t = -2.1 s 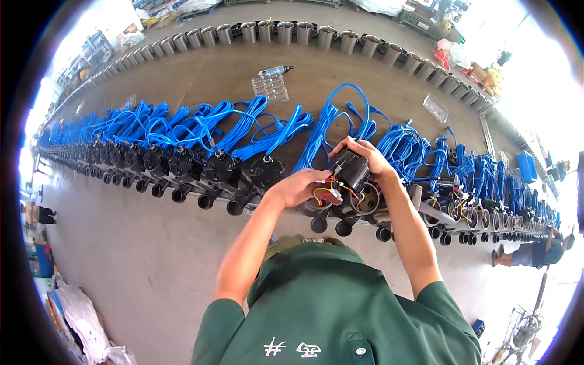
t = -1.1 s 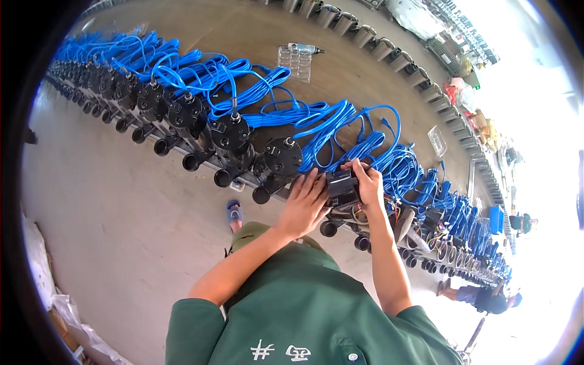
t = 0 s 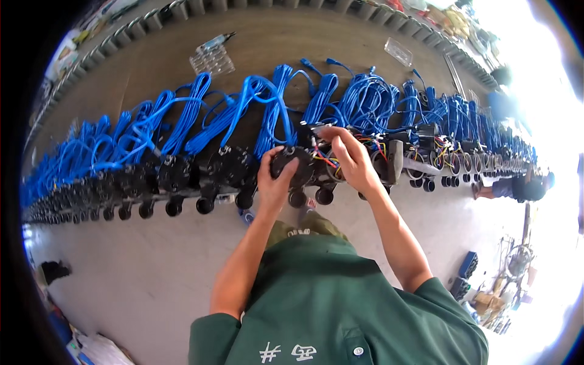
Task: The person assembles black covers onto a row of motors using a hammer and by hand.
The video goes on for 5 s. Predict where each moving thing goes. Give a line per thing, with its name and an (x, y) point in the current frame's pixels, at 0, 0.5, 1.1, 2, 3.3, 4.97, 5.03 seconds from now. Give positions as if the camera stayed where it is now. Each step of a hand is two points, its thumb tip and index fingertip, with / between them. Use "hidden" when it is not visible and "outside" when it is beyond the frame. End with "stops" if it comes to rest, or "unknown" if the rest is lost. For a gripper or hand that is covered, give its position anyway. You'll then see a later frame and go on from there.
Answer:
black motor cover with blue cord: (292, 165) (265, 172) (265, 168) (266, 171) (272, 171) stops
steel motor body: (296, 186) (285, 182) (286, 179) (289, 178) stops
left hand: (295, 162)/(284, 150) (262, 165)/(254, 156) (264, 163)/(261, 154) (268, 165)/(264, 156) (274, 165)/(269, 158) (270, 169)/(265, 160) (275, 167)/(270, 158)
right hand: (332, 144)/(326, 138) (275, 203)/(291, 194) (278, 201)/(292, 201) unknown

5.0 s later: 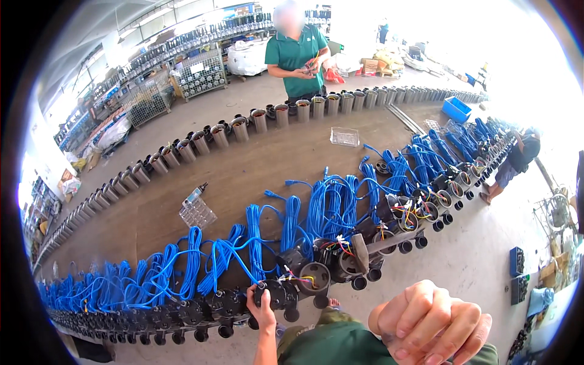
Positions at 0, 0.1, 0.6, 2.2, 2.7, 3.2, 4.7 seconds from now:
black motor cover with blue cord: (268, 295) (270, 293) (260, 292) (264, 281) (264, 281) (264, 281) (279, 293)
steel motor body: (287, 296) (288, 294) (284, 294) (279, 294) (279, 294) (279, 294) (293, 309)
steel-headed hammer: (361, 252) (361, 252) (361, 252) (361, 252) (361, 252) (361, 252) (357, 263)
right hand: outside/(454, 364) outside outside/(386, 329) (496, 125)/(499, 131) (496, 132)/(499, 137) (398, 195)/(402, 184) (367, 283)/(372, 288)

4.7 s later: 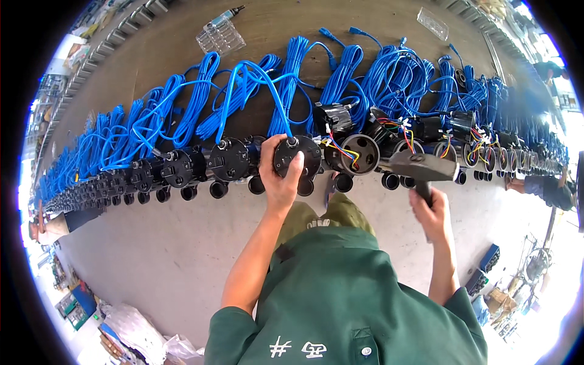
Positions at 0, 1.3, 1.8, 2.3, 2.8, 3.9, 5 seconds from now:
black motor cover with blue cord: (297, 157) (296, 163) (315, 152) (319, 150) (285, 144) (301, 151) (298, 173)
steel motor body: (304, 180) hidden hidden hidden hidden hidden (296, 196)
steel-headed hammer: (422, 169) (358, 177) (337, 163) (350, 150) (285, 161) (323, 155) (355, 184)
left hand: (298, 158)/(288, 141) (300, 160)/(291, 139) (329, 172)/(290, 133) (325, 170)/(291, 138) (306, 171)/(276, 134) (319, 171)/(288, 136) (315, 187)/(309, 184)
right hand: (410, 194)/(412, 202) (351, 198)/(361, 183) (322, 190)/(333, 179) (350, 181)/(359, 178) (296, 188)/(316, 181) (331, 196)/(345, 195) (355, 199)/(358, 216)

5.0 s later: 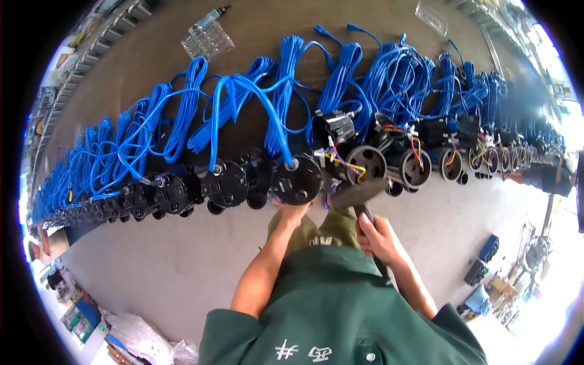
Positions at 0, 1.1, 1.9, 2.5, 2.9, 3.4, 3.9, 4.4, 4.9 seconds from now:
black motor cover with blue cord: (297, 179) (300, 175) (301, 174) (300, 173) (299, 174) (298, 173) (285, 166) (330, 248) (330, 248)
steel motor body: (296, 202) hidden hidden hidden hidden hidden (298, 176) (300, 181) (303, 187)
steel-headed hammer: (360, 196) (364, 226) (340, 258) (364, 222) (375, 195) (386, 192) (444, 207) (445, 159) (469, 170)
black motor cover with blue cord: (334, 128) (334, 128) (334, 128) (334, 128) (334, 128) (334, 128) (334, 128) (321, 128) (340, 117)
left hand: (316, 194)/(308, 192) (318, 195)/(307, 177) (317, 198)/(307, 187) (316, 194)/(304, 178) (316, 195)/(305, 179) (314, 199)/(306, 193) (310, 192)/(305, 202) (338, 141)/(319, 107) (345, 100)/(334, 97)
right hand: (360, 213)/(364, 231) (353, 240)/(361, 241) (341, 247)/(351, 243) (355, 234)/(363, 229) (367, 216)/(367, 225) (374, 213)/(377, 223) (432, 221)/(436, 224) (453, 173)/(463, 158) (398, 123)/(378, 123)

